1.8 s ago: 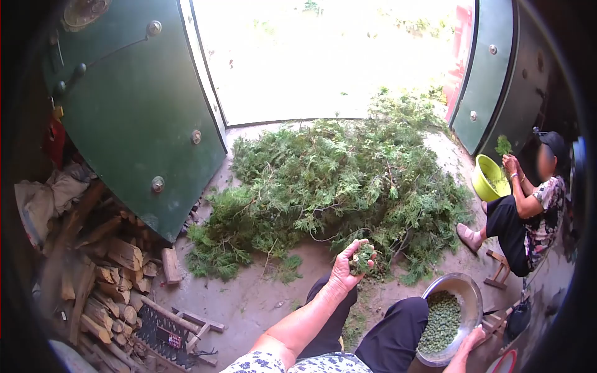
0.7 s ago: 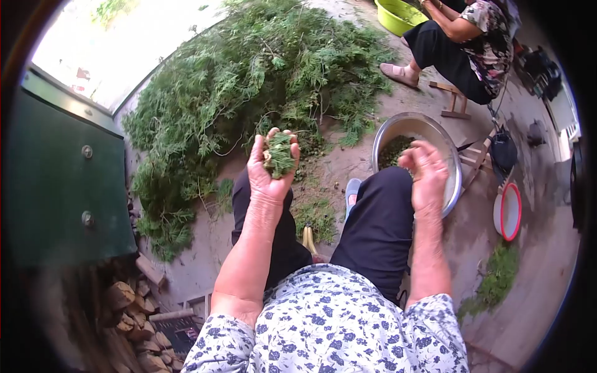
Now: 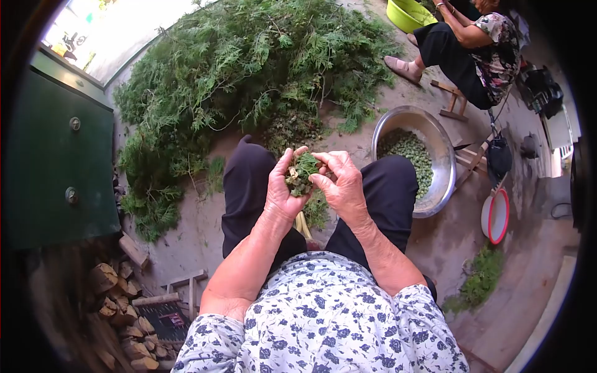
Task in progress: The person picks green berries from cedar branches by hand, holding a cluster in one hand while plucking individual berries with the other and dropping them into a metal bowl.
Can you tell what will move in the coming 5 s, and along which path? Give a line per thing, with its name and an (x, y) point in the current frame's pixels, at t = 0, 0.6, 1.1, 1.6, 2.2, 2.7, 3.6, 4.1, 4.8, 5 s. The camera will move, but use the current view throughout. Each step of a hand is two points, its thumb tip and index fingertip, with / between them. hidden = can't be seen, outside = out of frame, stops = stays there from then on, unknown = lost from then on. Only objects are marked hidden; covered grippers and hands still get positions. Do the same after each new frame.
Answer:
left hand: (287, 149)/(303, 149) (283, 150)/(299, 149) (289, 154)/(306, 153) (288, 153)/(306, 152) (288, 156)/(308, 153) stops
right hand: (314, 179)/(316, 158) (345, 166)/(342, 163) (318, 170)/(320, 155) (336, 166)/(338, 163) (324, 178)/(324, 168) (326, 165)/(324, 159) (318, 177)/(314, 165) (309, 181)/(308, 171) (315, 170)/(313, 160) (333, 157)/(329, 152)

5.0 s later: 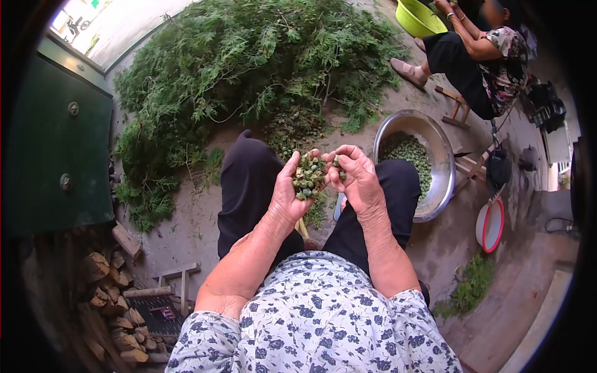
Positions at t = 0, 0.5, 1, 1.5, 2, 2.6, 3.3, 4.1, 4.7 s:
left hand: (296, 151)/(317, 153) (293, 153)/(314, 154) (297, 155)/(313, 158) (301, 155)/(318, 157) (304, 156)/(318, 159) (301, 155)/(321, 154) (305, 155)/(324, 162) (289, 148)/(310, 142) (295, 149)/(316, 145)
right hand: (340, 158)/(336, 153) (325, 162)/(324, 157) (324, 165)/(320, 155) (329, 154)/(325, 154) (324, 163)/(322, 159) (339, 149)/(333, 152) (350, 149)/(349, 147) (333, 185)/(330, 175) (321, 177)/(323, 169)

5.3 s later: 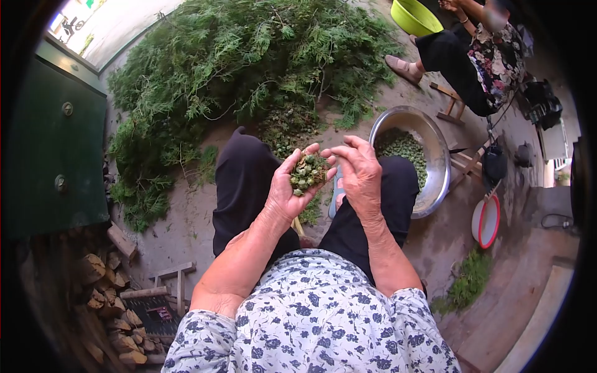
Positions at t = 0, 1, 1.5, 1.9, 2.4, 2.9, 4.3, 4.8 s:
cedar sprig cluster with green berries: (308, 173) (299, 164) (299, 163) (299, 162) (299, 160) (300, 159) (302, 162) (305, 161)
left hand: (297, 149)/(315, 147) (283, 143)/(309, 135) (282, 143)/(309, 136) (281, 143)/(305, 135) (281, 141)/(306, 134) (282, 142)/(307, 136) (284, 142)/(307, 134) (288, 141)/(311, 131)
right hand: (334, 161)/(335, 147) (309, 180)/(307, 168) (303, 183)/(298, 171) (317, 178)/(314, 167) (305, 178)/(304, 169) (297, 179)/(297, 169) (350, 165)/(346, 153) (443, 155)/(448, 149)

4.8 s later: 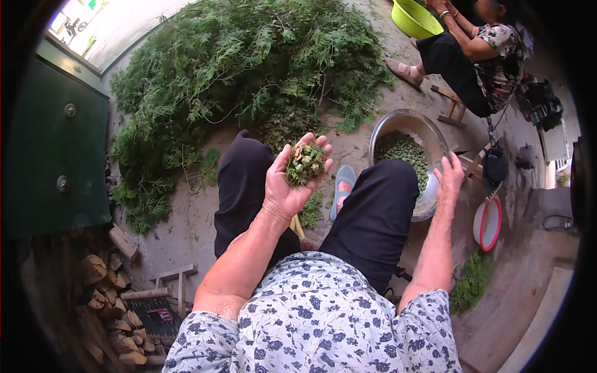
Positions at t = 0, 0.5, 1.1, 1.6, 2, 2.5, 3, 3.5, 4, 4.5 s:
right hand: (443, 157)/(448, 152) (310, 169)/(313, 157) (322, 172)/(322, 162) (327, 167)/(324, 164) (304, 174)/(305, 165) (299, 167)/(304, 162) (298, 167)/(302, 160) (299, 167)/(301, 159) (315, 167)/(309, 155) (449, 156)/(455, 151)

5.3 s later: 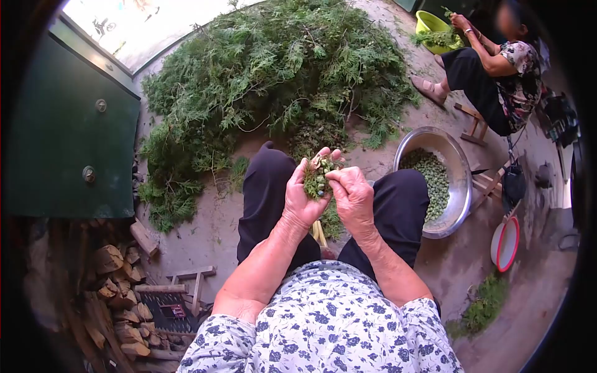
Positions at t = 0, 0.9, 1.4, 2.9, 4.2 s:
right hand: (334, 182)/(331, 173) (326, 188)/(324, 181) (317, 192)/(319, 185) (336, 185)/(335, 180) (328, 190)/(328, 183)

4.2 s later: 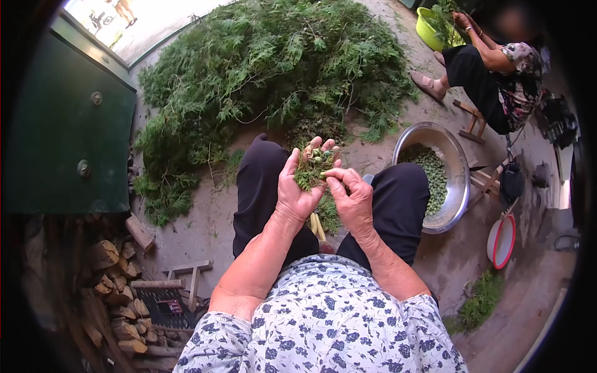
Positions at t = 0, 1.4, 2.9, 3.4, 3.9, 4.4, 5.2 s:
cedar sprig cluster with green berries: (313, 168) (316, 171) (316, 174) (319, 174) (320, 177) (323, 177) (316, 177)
left hand: (296, 148)/(320, 138) (300, 149)/(324, 140) (302, 153)/(325, 145) (303, 154)/(326, 148) (307, 158)/(330, 153) (309, 157)/(332, 152) (305, 152)/(331, 145)
right hand: (329, 181)/(329, 174) (335, 172)/(335, 164) (337, 163)/(335, 154) (344, 159)/(339, 156) (332, 167)/(333, 158) (338, 161)/(338, 151) (329, 172)/(329, 160)

